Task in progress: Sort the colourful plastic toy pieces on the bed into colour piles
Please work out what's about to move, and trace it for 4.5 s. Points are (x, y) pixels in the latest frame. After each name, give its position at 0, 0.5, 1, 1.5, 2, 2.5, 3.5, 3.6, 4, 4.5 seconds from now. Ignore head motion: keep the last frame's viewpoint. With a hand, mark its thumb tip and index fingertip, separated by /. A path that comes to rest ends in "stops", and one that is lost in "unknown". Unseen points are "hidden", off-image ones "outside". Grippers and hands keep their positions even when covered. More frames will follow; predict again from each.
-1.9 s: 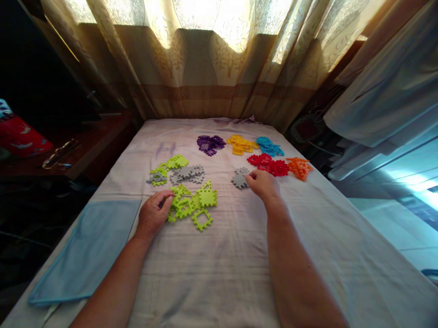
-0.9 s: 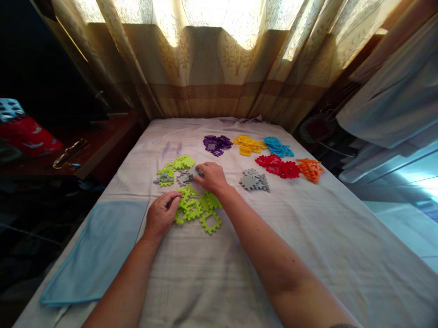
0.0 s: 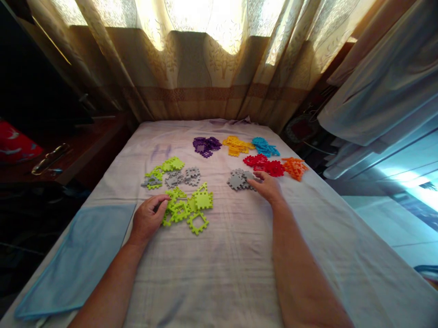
grey toothed piece: (192, 173) (192, 173) (192, 173) (193, 172) (239, 170) hidden hidden hidden hidden hidden
grey toothed frame piece: (177, 177) (177, 177) (177, 177) (177, 177) (177, 177) (177, 177) (177, 178) (177, 177) (221, 172) (227, 175)
right hand: (248, 180)/(251, 174) (224, 179)/(222, 176) (198, 176)/(195, 171) (195, 176)/(195, 173) (240, 174)/(240, 173) (230, 176)/(227, 175) (183, 181)/(180, 177) (184, 180)/(182, 177) (224, 175)/(225, 173) (232, 172)/(231, 171)

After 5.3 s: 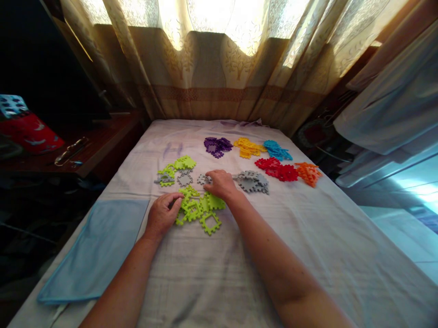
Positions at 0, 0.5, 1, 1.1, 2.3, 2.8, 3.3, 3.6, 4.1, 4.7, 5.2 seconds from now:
grey lattice square piece: (204, 179) (226, 178) (258, 183) (259, 183) hidden hidden hidden hidden hidden hidden hidden
grey window square piece: hidden hidden hidden hidden (198, 167) (217, 170) (239, 172) (242, 167) (256, 181) hidden hidden
solid grey square piece: (185, 179) (185, 179) (185, 179) (185, 179) (185, 179) (185, 179) (185, 179) (185, 179) (185, 179) (191, 182) (203, 174)
small bunch of lime green pieces: (185, 162) (185, 162) (185, 162) (185, 162) (191, 165) (211, 169) (228, 174) (222, 177) stops
right hand: (206, 185)/(206, 177) (227, 182)/(228, 174) (263, 189)/(267, 181) (262, 191)/(266, 181) (199, 173)/(198, 173) (216, 173)/(216, 174) (245, 167)/(242, 173) (247, 164)/(246, 169) (263, 177)/(261, 181) (203, 184)/(196, 181) (211, 173)/(209, 174)

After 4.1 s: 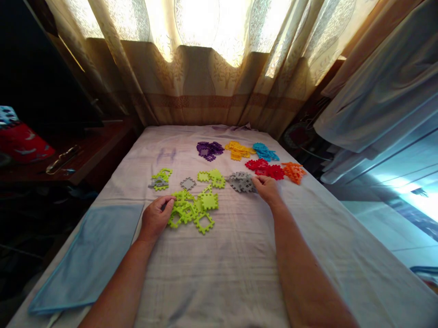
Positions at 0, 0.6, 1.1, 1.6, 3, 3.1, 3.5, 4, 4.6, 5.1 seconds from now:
solid grey square piece: (188, 183) (184, 183) (195, 175) (256, 176) hidden hidden hidden hidden hidden hidden
grey open frame piece: (157, 183) (157, 183) (157, 183) (157, 183) (157, 183) (157, 183) (157, 183) (157, 184) (244, 180) hidden
left hand: (171, 200)/(175, 200) (171, 201)/(175, 200) (172, 201)/(175, 199) (172, 201)/(174, 200) (147, 194)/(149, 191) (147, 194)/(149, 191) (148, 194)/(150, 191) (147, 194)/(149, 190) (166, 195)/(167, 188) (223, 187)/(221, 175)
right hand: (253, 177)/(251, 181) (196, 186)/(190, 184) (204, 175)/(202, 176) (261, 173)/(258, 175) (167, 184)/(165, 184) (167, 183)/(166, 184) (168, 183)/(167, 184) (164, 183)/(163, 183) (247, 184)/(247, 179) (233, 190)/(239, 173)

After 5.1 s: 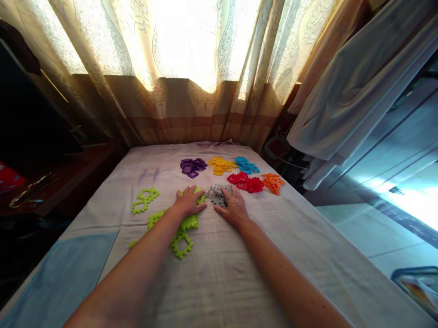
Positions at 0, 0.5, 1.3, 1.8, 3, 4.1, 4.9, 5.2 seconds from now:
pile of grey pieces: (218, 194) (203, 182) (208, 182) stops
small bunch of lime green pieces: (198, 194) (183, 202) hidden hidden hidden hidden hidden hidden
pile of lime green pieces: (179, 228) (179, 228) (171, 235) (178, 241) (163, 256) stops
lime green toothed piece: hidden hidden hidden (192, 242) (236, 223) (240, 223) (240, 223) hidden
lime green open frame piece: (181, 245) (181, 245) (181, 245) (181, 245) (181, 245) (181, 245) (202, 260) (235, 226)
left hand: (205, 205)/(204, 192) (182, 204)/(181, 192) (173, 210)/(172, 201) (180, 258)/(175, 228) (168, 255)/(173, 247) (132, 249)/(139, 240) stops
right hand: (216, 207)/(221, 188) (202, 189)/(207, 175) (179, 206)/(178, 200) (201, 242)/(200, 228) (231, 222)/(228, 215) (241, 219)/(242, 212) (196, 266)/(202, 247) (230, 231)/(237, 217)

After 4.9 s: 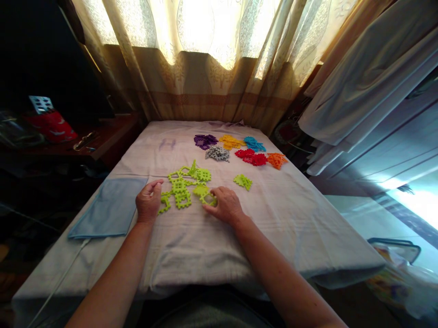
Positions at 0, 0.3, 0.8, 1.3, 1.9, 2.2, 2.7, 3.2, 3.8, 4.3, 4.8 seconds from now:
pile of lime green pieces: (185, 185) (185, 185) (185, 185) (185, 185) (185, 185) (185, 185) (185, 185) (185, 185) (185, 185) (184, 181) (194, 175)
lime green open frame piece: (210, 199) (237, 182) (239, 182) (241, 183) hidden hidden hidden hidden hidden hidden hidden
solid lime green square piece: (201, 191) (201, 191) (201, 191) (205, 190) (231, 176) (232, 177) hidden hidden hidden hidden hidden
lime green lattice piece: hidden hidden hidden (204, 174) (204, 174) (204, 174) (204, 176) (229, 171) (234, 177) hidden hidden
solid lime green square piece: hidden hidden hidden hidden hidden hidden hidden (202, 173) (202, 173) (203, 173) (230, 165)
left hand: (158, 184)/(162, 181) (159, 184)/(162, 181) (158, 184)/(162, 181) (160, 184)/(163, 182) (161, 185)/(164, 182) (162, 185)/(165, 182) (161, 184)/(164, 182) (163, 184)/(166, 182) (159, 183)/(161, 180) (182, 213)/(175, 184) (194, 188)/(187, 172)
right hand: (205, 205)/(210, 195) (233, 188)/(239, 179) (234, 186)/(238, 179) (204, 196)/(210, 190) (232, 182)/(235, 179) (231, 180)/(233, 177) (206, 181)/(206, 172) (226, 173)/(230, 170) (230, 175)/(228, 172) (207, 179)/(203, 170) (231, 170)/(232, 165)

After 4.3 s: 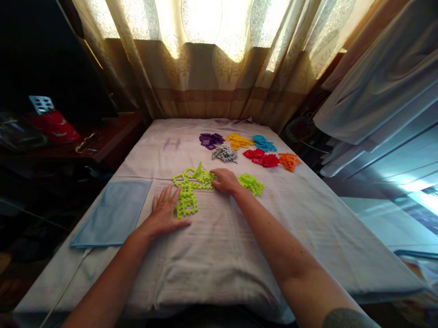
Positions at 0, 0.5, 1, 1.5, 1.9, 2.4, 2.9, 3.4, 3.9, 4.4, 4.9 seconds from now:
pile of lime green pieces: (190, 187) (201, 179) (201, 169) stops
solid lime green square piece: (209, 176) (239, 167) (251, 179) hidden hidden hidden hidden hidden hidden hidden hidden
lime green toothed piece: hidden hidden (211, 187) (211, 187) (222, 184) (240, 181) hidden hidden hidden hidden hidden
lime green toothed frame piece: hidden hidden hidden hidden hidden (212, 182) (213, 185) (244, 182) hidden hidden hidden
lime green window square piece: hidden hidden hidden hidden hidden hidden hidden (199, 189) (199, 189) (205, 194) (230, 181)
left hand: (188, 219)/(180, 188) (200, 192)/(193, 175) (170, 175)/(168, 169) (173, 177)/(171, 171) (174, 177)/(172, 171) (174, 177)/(172, 171) (175, 177)/(173, 172) (175, 177)/(173, 171) (175, 178)/(173, 172) (189, 187)/(190, 182) (188, 186)/(187, 185)
right hand: (213, 182)/(209, 172) (239, 173)/(241, 167) (253, 177)/(255, 174) (207, 194)/(212, 185) (220, 185)/(218, 183) (243, 175)/(241, 172) (214, 189)/(213, 189) (249, 177)/(249, 176) (214, 189)/(210, 187) (206, 200)/(208, 198) (228, 187)/(229, 183)

